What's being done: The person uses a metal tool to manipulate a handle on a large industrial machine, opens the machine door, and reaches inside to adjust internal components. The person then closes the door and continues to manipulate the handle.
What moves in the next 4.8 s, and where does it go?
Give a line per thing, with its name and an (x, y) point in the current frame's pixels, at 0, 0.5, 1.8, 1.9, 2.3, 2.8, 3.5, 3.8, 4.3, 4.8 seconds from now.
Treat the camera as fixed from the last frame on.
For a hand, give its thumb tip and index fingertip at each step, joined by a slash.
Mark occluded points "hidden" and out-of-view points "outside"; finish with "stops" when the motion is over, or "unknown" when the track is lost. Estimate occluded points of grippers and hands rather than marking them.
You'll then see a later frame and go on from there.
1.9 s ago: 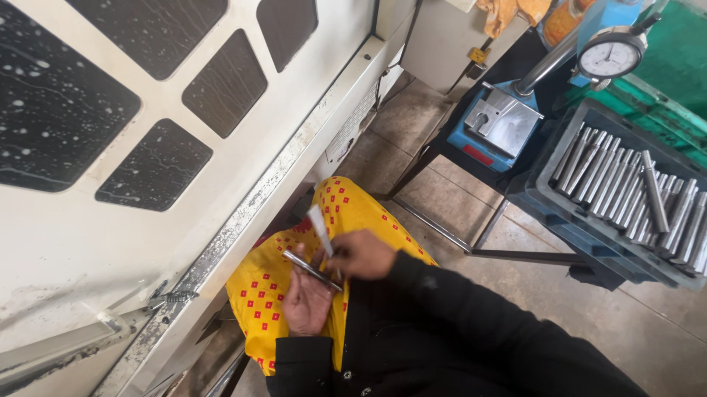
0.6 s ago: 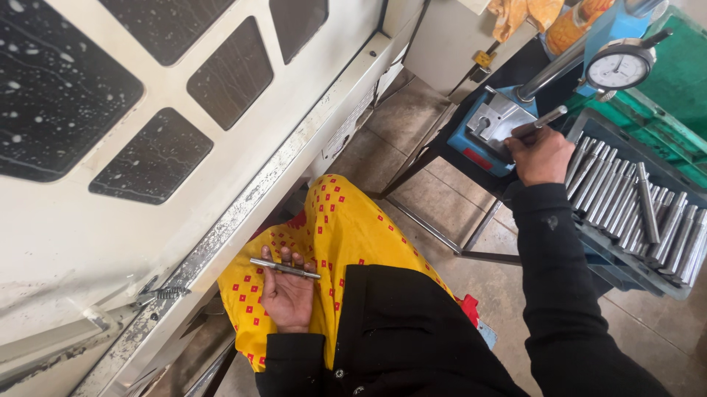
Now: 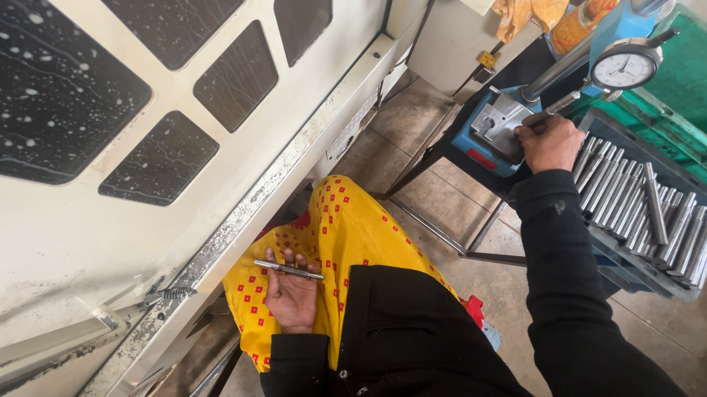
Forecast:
shiny steel rod: (549, 111) (549, 110) (447, 234) (443, 235) (538, 229) (521, 236) (378, 249) (348, 282) (332, 295) (332, 294)
shiny steel rod: (288, 269) (289, 270) (424, 232) (444, 227) (530, 224) (512, 231) (356, 259) (325, 302) (316, 327) (314, 328)
small metal gauge plate with keyhole slot: (488, 122) (488, 122) (488, 122) (488, 122) (488, 122) (461, 141) (338, 271) (313, 305) (312, 327) (320, 324)
left hand: (266, 265)/(269, 245) (267, 266)/(269, 246) (426, 221)/(438, 210) (456, 218)/(465, 205) (476, 143)/(481, 134) (459, 140)/(455, 132) (311, 263)/(328, 248) (287, 296)/(302, 290) (285, 311)/(310, 315) (292, 307)/(315, 311)
right hand: (516, 126)/(527, 122) (518, 126)/(528, 123) (438, 249)/(431, 238) (437, 247)/(433, 233) (535, 227)/(518, 226) (511, 239)/(500, 238) (365, 272)/(363, 254) (343, 303)/(335, 295) (328, 326)/(332, 321) (326, 321)/(332, 322)

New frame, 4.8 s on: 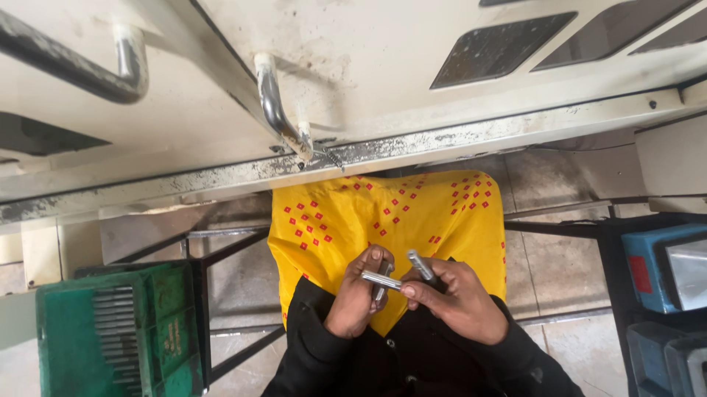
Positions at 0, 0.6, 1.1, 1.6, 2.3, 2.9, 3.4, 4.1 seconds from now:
shiny steel rod: (425, 271) (409, 280) (407, 276) (404, 271) (405, 274) (403, 278) (390, 259) (400, 266)
small metal gauge plate with keyhole slot: (382, 281) (386, 288) (374, 276) (375, 286) (366, 277) (380, 286) (368, 280) (381, 288)
left hand: (375, 249)/(390, 269) (380, 256)/(394, 273) (364, 250)/(382, 262) (368, 256)/(383, 275) (354, 249)/(372, 263) (371, 258)/(381, 276) (357, 253)/(375, 266) (375, 259)/(391, 272)
right hand: (405, 287)/(403, 291) (388, 312)/(394, 286) (400, 293)/(394, 267) (391, 296)/(389, 286) (394, 287)/(396, 271) (381, 312)/(392, 293) (395, 286)/(385, 247) (383, 303)/(385, 261)

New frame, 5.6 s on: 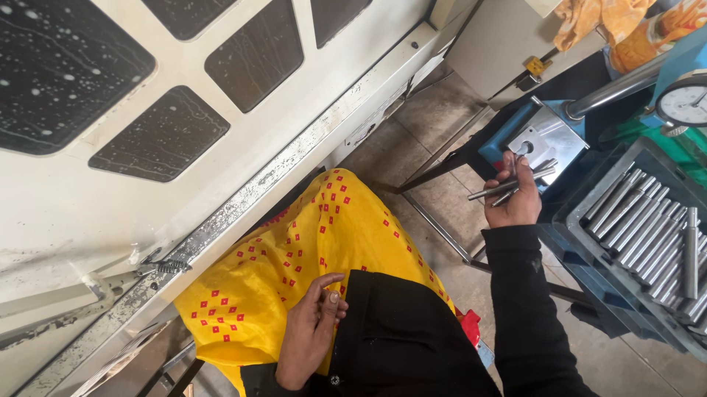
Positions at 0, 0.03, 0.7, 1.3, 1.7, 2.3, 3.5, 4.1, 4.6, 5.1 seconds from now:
shiny steel rod: (521, 184) (521, 184) (344, 262) (351, 318) (319, 333) (336, 325) (317, 295) (319, 325) (311, 339) (326, 300)
shiny steel rod: (508, 185) (508, 185) (311, 305) (286, 337) (262, 350) (258, 355) (298, 327) (300, 334) (305, 340) (322, 313)
left hand: (337, 291)/(343, 277) (337, 291)/(343, 278) (293, 298)/(312, 272) (263, 332)/(291, 296) (242, 341)/(271, 326) (232, 355)/(285, 330) (307, 335)/(314, 310) (308, 341)/(326, 317) (296, 334)/(319, 302) (325, 335)/(336, 319)
right hand: (526, 162)/(516, 159) (525, 164)/(516, 162) (336, 277)/(313, 267) (343, 334)/(333, 315) (360, 355)/(310, 321) (349, 333)/(324, 312) (327, 301)/(306, 262) (329, 299)/(302, 258) (317, 320)/(284, 290) (342, 290)/(328, 278)

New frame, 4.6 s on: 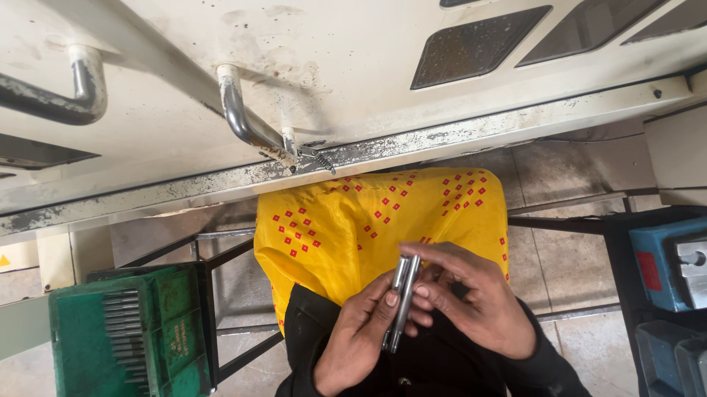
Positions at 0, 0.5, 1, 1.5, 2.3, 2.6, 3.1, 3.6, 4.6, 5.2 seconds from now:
shiny steel rod: (404, 303) (429, 278) (411, 295) (446, 266) (407, 302) (404, 303) (404, 314) (387, 293) (400, 286) (395, 262)
shiny steel rod: (394, 300) (418, 287) (402, 297) (363, 284) (362, 294) (360, 288) (348, 276) (378, 277) (380, 281) (384, 259)
left hand: (395, 291)/(421, 276) (408, 307)/(422, 300) (399, 310)/(395, 269) (347, 264)/(383, 253) (343, 280)/(386, 270) (342, 289)/(386, 277) (335, 269)/(369, 256) (385, 286)/(394, 263) (390, 292)/(397, 272) (361, 268)/(359, 237)
right hand: (420, 291)/(409, 247) (455, 280)/(450, 261) (426, 314)/(415, 285) (457, 277)/(428, 282) (425, 320)/(410, 286) (421, 322)/(410, 291) (408, 333)/(400, 301) (395, 294)/(400, 267) (386, 317)/(371, 283) (383, 282)/(375, 271)

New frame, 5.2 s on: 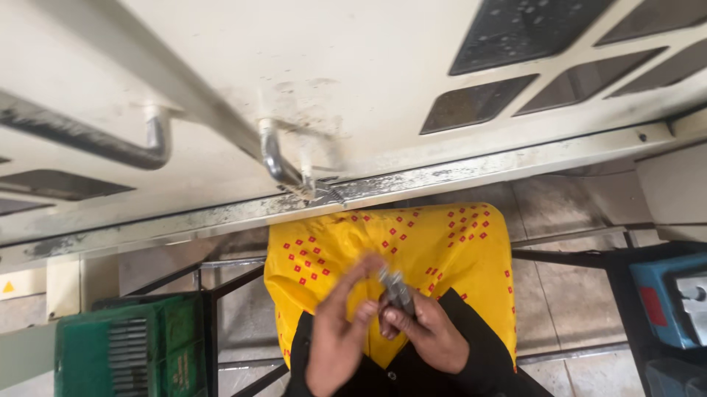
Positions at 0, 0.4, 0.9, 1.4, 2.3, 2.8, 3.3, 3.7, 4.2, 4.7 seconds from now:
shiny steel rod: (403, 294) (412, 342) (414, 348) (372, 294) (377, 305) (168, 331) (133, 367) hidden hidden hidden
shiny steel rod: (392, 291) (399, 346) (402, 351) (363, 303) (369, 313) (169, 341) (134, 375) hidden hidden hidden
left hand: (373, 300)/(370, 269) (402, 348)/(413, 321) (408, 356)/(417, 328) (319, 285)/(333, 273) (340, 288)/(364, 276) (123, 339)/(135, 321) (91, 375)/(114, 360) (96, 349)/(89, 344) (94, 347)/(94, 343) (80, 358)/(100, 352)
right hand: (391, 314)/(384, 303) (382, 352)/(367, 327) (383, 366)/(366, 333) (386, 336)/(387, 291) (379, 335)/(369, 305) (402, 299)/(389, 266) (389, 301)/(371, 270) (388, 295)/(373, 266) (407, 289)/(393, 261) (398, 289)/(386, 261)

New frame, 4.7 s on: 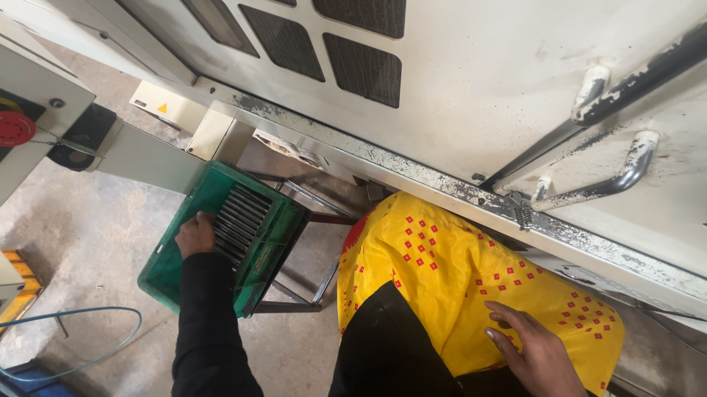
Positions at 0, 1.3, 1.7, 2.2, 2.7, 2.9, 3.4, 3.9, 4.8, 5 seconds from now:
left hand: (202, 202)/(212, 207) (221, 159)/(224, 155) (365, 123)/(373, 91) (557, 184)/(565, 127) (605, 194)/(603, 104) (598, 194)/(588, 91) (587, 192)/(554, 51) (583, 173)/(547, 51) (552, 160)/(524, 68) (543, 152)/(546, 60)
right hand: (487, 334)/(490, 301) (481, 335)/(482, 302) (603, 291)/(609, 260) outside outside outside outside outside outside outside

